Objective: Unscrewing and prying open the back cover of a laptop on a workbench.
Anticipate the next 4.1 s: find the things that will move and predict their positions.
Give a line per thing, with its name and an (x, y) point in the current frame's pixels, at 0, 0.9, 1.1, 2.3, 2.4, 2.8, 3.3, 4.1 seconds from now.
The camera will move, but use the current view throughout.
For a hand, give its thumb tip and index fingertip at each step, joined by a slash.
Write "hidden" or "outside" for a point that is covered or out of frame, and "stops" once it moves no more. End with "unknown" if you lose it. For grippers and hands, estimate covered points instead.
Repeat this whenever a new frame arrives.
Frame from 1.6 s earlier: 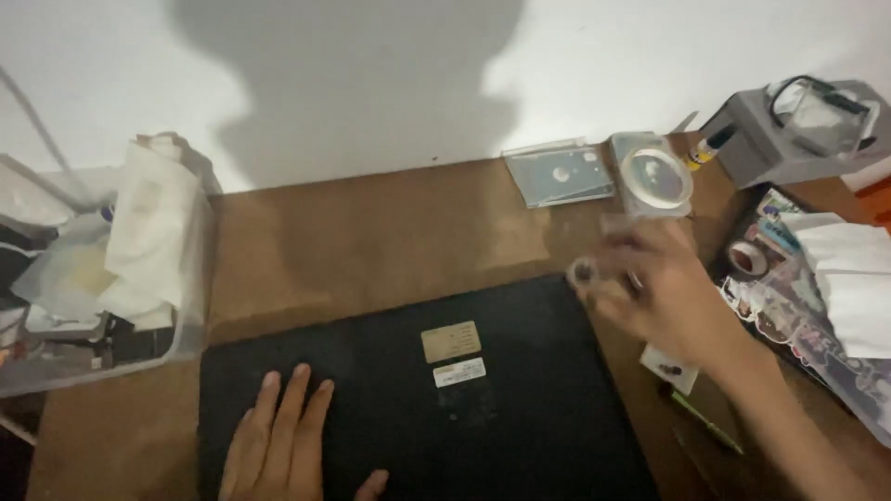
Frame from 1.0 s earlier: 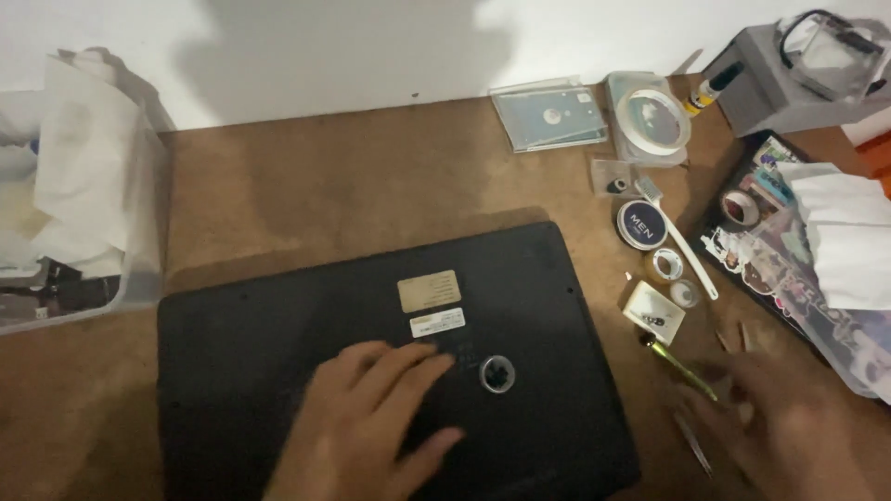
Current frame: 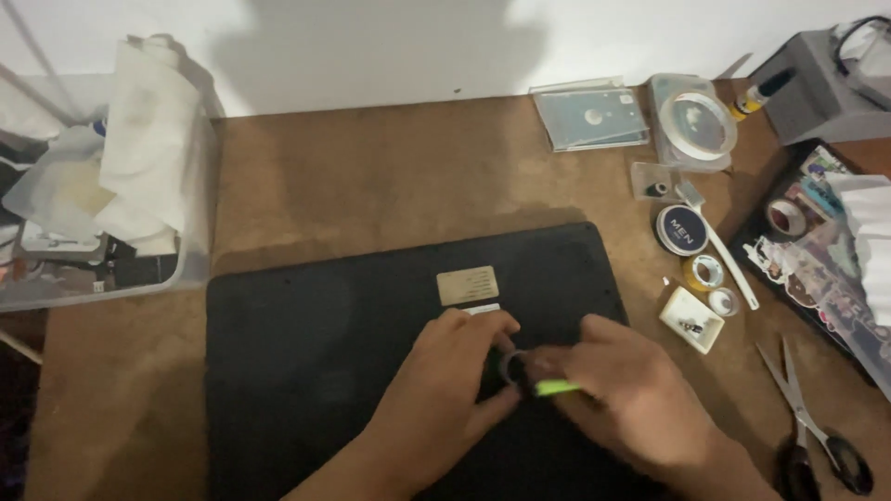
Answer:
green precision screwdriver: (554, 385) (609, 380) (601, 388) (608, 371) (607, 373) (630, 373) (600, 384) (600, 374)
left hand: (512, 395)/(519, 332) (522, 392)/(516, 333) (521, 392)/(518, 334) (517, 392)/(519, 340) (516, 392)/(519, 343) (525, 400)/(517, 343) (518, 385)/(522, 364) (518, 391)/(522, 351)
right hand: (540, 380)/(540, 374) (576, 371)/(570, 371) (569, 378)/(562, 383) (580, 358)/(570, 366) (578, 361)/(572, 364) (608, 361)/(586, 365) (561, 377)/(567, 364) (570, 366)/(563, 365)

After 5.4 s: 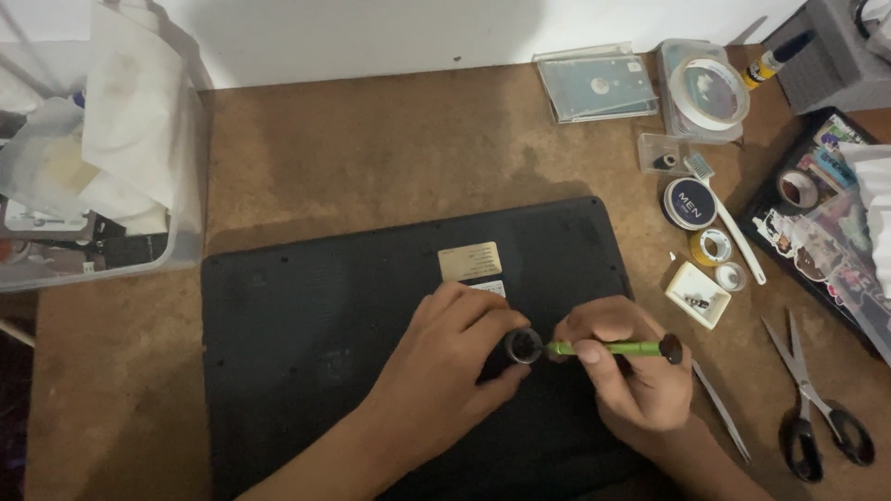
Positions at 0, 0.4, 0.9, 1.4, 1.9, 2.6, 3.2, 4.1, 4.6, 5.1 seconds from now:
small clear round container: (523, 345) (524, 347) (524, 346) (523, 347) (524, 346) (526, 347) (527, 333) (588, 298) (544, 318) (544, 318)
green precision screwdriver: (613, 348) (608, 342) (618, 343) (609, 338) (613, 339) (645, 358) (618, 322) (706, 313) (631, 337) (539, 410)
bunch of small black screws: (523, 347) (523, 348) (523, 347) (523, 348) (522, 347) (524, 340) (526, 333) (446, 337) (356, 395) (324, 412)
left hand: (524, 370)/(528, 335) (526, 370)/(527, 334) (530, 379)/(524, 329) (526, 370)/(524, 339) (528, 376)/(525, 332) (527, 351)/(522, 349) (534, 357)/(535, 322) (418, 260)/(519, 267) (300, 304)/(436, 316) (268, 316)/(411, 328)
right hand: (585, 337)/(573, 349) (577, 332)/(565, 333) (593, 333)/(572, 341) (581, 325)/(566, 335) (591, 332)/(584, 333) (632, 355)/(612, 346) (553, 348)/(538, 320) (594, 320)/(668, 348) (576, 352)/(595, 328) (452, 416)/(447, 392)

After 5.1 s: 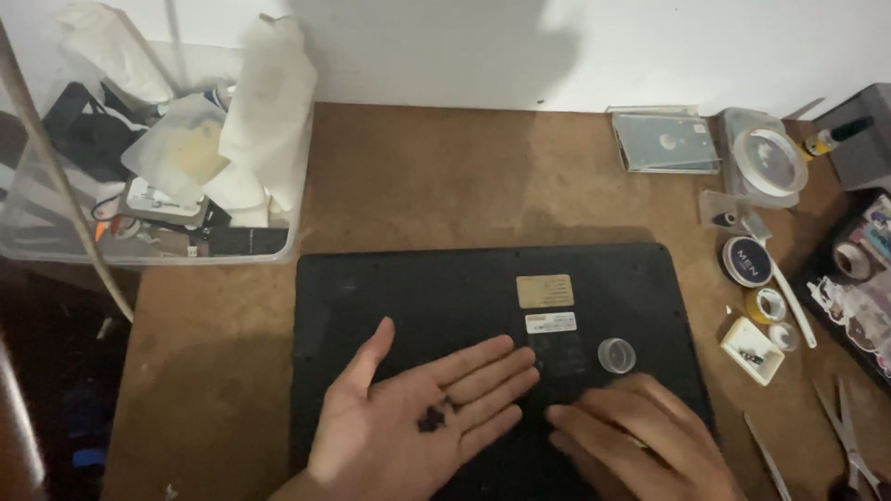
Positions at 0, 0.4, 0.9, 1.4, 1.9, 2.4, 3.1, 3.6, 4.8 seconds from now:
green precision screwdriver: (635, 441) hidden hidden hidden (597, 437) stops
bunch of small black screws: (433, 417) (439, 432) (437, 427) (428, 421) (442, 413) stops
right hand: (546, 437)/(545, 413) (469, 423)/(459, 413) (465, 407)/(455, 406) (484, 431)/(458, 443) (693, 253)/(697, 233) (666, 246)/(661, 236) (685, 265)/(667, 247) (673, 268)/(666, 244) (671, 258)/(675, 238)

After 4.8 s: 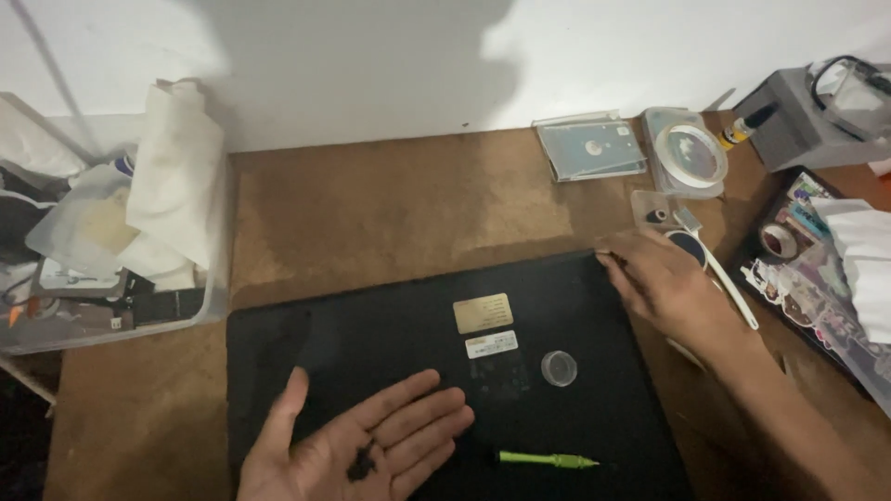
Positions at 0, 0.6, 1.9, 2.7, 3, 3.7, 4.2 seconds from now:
bunch of small black screws: (362, 463) (361, 465) hidden (380, 474) (379, 463) (415, 438) (421, 439)
left hand: (300, 366)/(437, 382) (300, 368)/(436, 384) (290, 360)/(441, 372) (312, 363)/(464, 385) (308, 351)/(468, 377) (341, 338)/(490, 361) (347, 343)/(490, 361)
right hand: (603, 267)/(601, 247) (610, 265)/(605, 248) (616, 271)/(615, 233) (403, 454)/(397, 456) (528, 419)/(502, 400) (624, 305)/(618, 296) (637, 294)/(630, 284)

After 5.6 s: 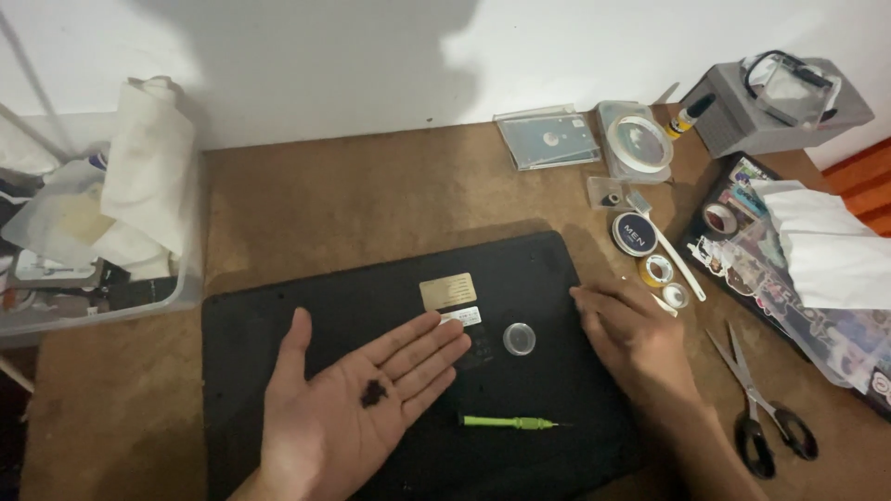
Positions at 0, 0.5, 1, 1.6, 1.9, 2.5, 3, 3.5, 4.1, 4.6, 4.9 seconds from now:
bunch of small black screws: (373, 394) (405, 426) (400, 421) (393, 415) (389, 408) (393, 404) (395, 403) (421, 435) (411, 434) (387, 419) (369, 394)
left hand: (297, 309)/(436, 323) (343, 327)/(479, 357) (335, 339)/(481, 365) (334, 319)/(470, 351) (327, 314)/(459, 342) (325, 314)/(458, 338) (328, 314)/(457, 337) (365, 336)/(493, 368) (354, 333)/(493, 366) (332, 325)/(467, 359) (311, 307)/(437, 331)
right hand: (585, 313)/(573, 292) (478, 468)/(462, 433) (417, 441)/(391, 414) (581, 422)/(567, 425) (651, 444)/(656, 436) (632, 449)/(633, 443) (636, 463)/(626, 453) (608, 466)/(606, 451) (427, 408)/(425, 420) (484, 405)/(478, 390) (637, 477)/(623, 471)

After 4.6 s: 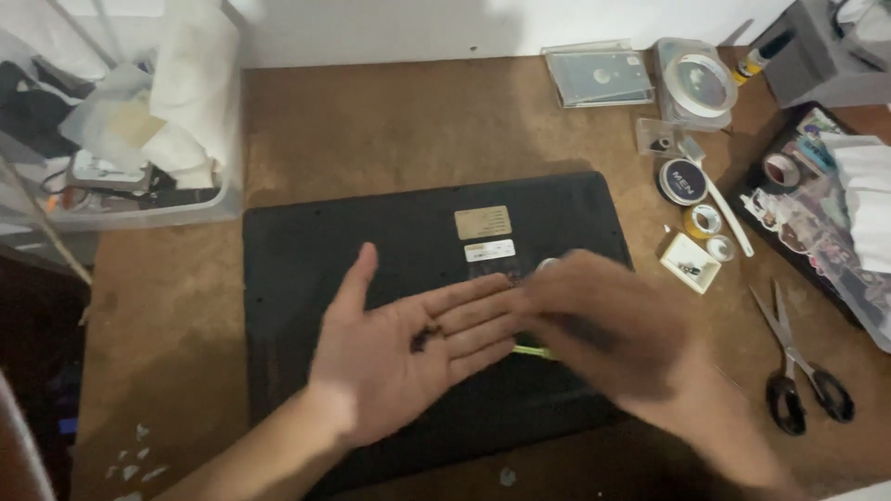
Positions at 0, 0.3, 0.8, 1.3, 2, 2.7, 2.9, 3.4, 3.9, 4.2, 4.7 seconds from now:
bunch of small black screws: (423, 337) (406, 314) (410, 318) (412, 314) (400, 289) (394, 198) (392, 210) (329, 247) (327, 247) (336, 254) (403, 320)
black laptop: (439, 306) (439, 306) (439, 306) (439, 306) (440, 302) (433, 235) (445, 231) stops
left hand: (373, 242)/(507, 286) (353, 224)/(476, 259) (355, 230)/(477, 263) (352, 228)/(477, 260) (337, 206)/(462, 231) (333, 120)/(448, 142) (338, 125)/(442, 152) (256, 170)/(376, 187) (255, 168)/(377, 191) (261, 179)/(388, 193) (327, 226)/(481, 249)
right hand: (522, 329)/(518, 312) (665, 422)/(652, 414) (638, 419)/(634, 415) (618, 478)/(622, 463) (633, 480)/(594, 453) (653, 341)/(641, 338) (707, 311)/(710, 298) (678, 300)/(689, 287) (670, 294)/(693, 299) (731, 266)/(719, 291) (421, 328)/(413, 308)

